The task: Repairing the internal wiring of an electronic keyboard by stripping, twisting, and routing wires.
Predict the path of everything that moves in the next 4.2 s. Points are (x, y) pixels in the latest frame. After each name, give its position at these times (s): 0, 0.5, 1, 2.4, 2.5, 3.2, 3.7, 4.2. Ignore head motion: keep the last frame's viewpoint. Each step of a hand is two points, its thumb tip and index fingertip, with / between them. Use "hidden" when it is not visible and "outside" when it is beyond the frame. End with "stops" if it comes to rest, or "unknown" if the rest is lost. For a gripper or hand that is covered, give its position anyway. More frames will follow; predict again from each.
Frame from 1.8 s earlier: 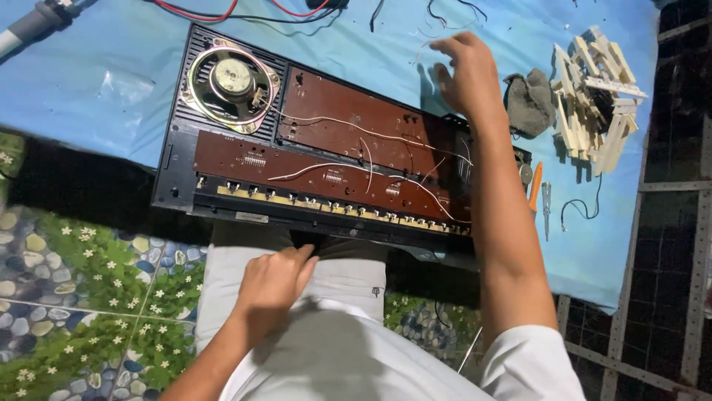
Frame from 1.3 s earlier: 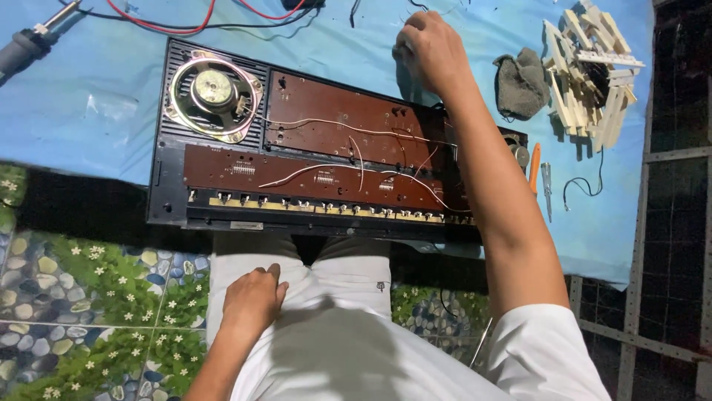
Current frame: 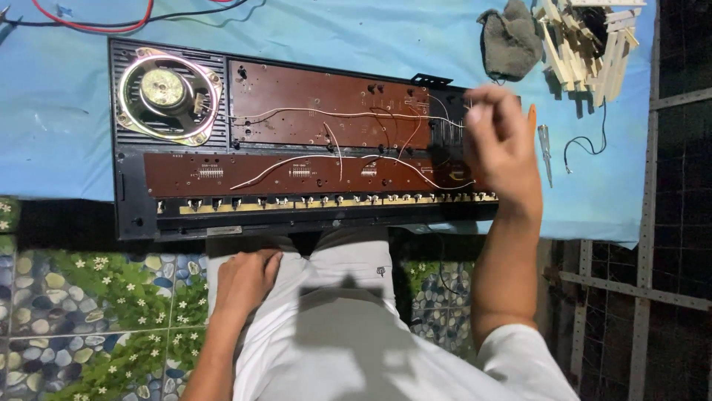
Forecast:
left hand: (281, 258)/(283, 256) (380, 228)/(388, 208) (411, 200)/(394, 169) (407, 189)/(398, 166) (406, 190)/(397, 168) (403, 198)/(399, 167) (399, 200)/(397, 165) (394, 198)/(397, 161)
right hand: (465, 125)/(458, 109) (413, 148)/(411, 143) (410, 147)/(410, 143) (406, 154)/(406, 155) stops

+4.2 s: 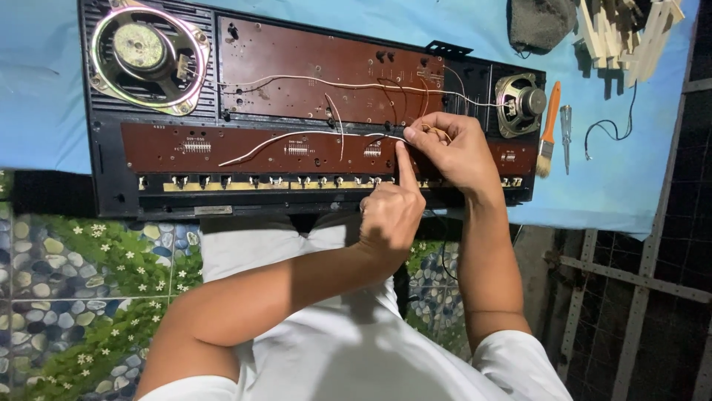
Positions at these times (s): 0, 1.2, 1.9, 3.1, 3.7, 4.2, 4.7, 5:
left hand: (397, 185)/(403, 144) (414, 186)/(406, 151) (398, 187)/(410, 147) (403, 182)/(403, 149) (415, 217)/(411, 187) (379, 263)/(375, 250) (392, 261)/(395, 223) (388, 269)/(391, 248)
right hand: (409, 133)/(410, 133) (410, 136)/(411, 136) (409, 137)/(410, 136) (406, 141)/(409, 136) (408, 143)/(412, 136) (424, 129)/(424, 127) (415, 220)/(402, 219) (381, 250)/(368, 246)

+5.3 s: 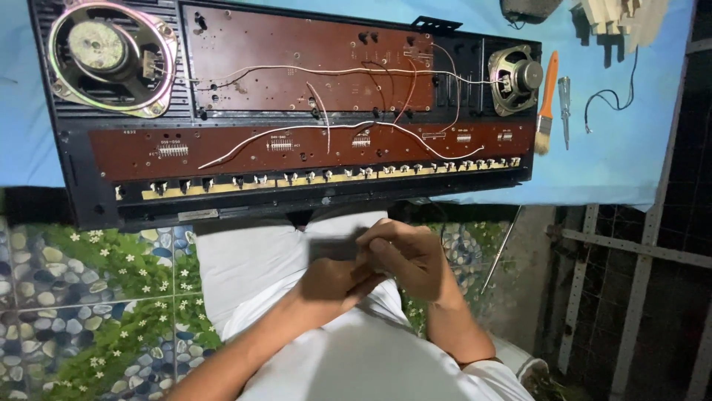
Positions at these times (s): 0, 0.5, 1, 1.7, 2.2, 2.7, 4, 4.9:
thin yellow wire: hidden (366, 261) (357, 255) (346, 238) (334, 216) (301, 199) (298, 152) (295, 152)
left hand: (372, 278)/(359, 287) (347, 274)/(339, 280) (326, 275)/(322, 276) (307, 265)/(302, 265) (297, 258)/(288, 268) (288, 255)/(291, 266) (286, 221)/(281, 221) (274, 219)/(276, 212)
right hand: (373, 242)/(360, 245) (381, 256)/(375, 246) (386, 250)/(386, 237) (404, 217)/(393, 208) (363, 207)/(361, 190) (303, 258)/(290, 253) (310, 151)/(308, 148) (303, 153)/(300, 149)

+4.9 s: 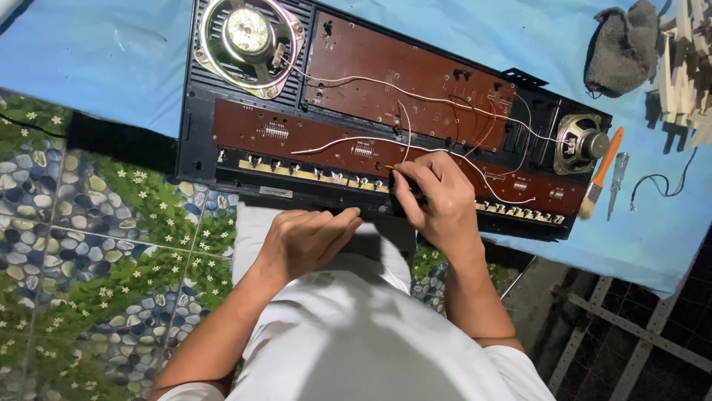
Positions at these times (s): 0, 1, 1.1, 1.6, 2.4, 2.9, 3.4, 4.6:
thin yellow wire: (390, 167) hidden hidden hidden (425, 163) (421, 153) (423, 154) (418, 142)
left hand: (353, 220)/(355, 214) (384, 196)/(389, 166) (389, 195)/(387, 163) (379, 183)/(390, 158) (406, 193)/(393, 166) (410, 191)/(389, 166) stops
right hand: (397, 170)/(396, 166) (397, 165)/(392, 166) (397, 166)/(392, 165) (396, 166)/(390, 157) (473, 153)/(464, 159) (428, 109)/(414, 102) (412, 114)/(408, 111) (394, 118)/(396, 116)

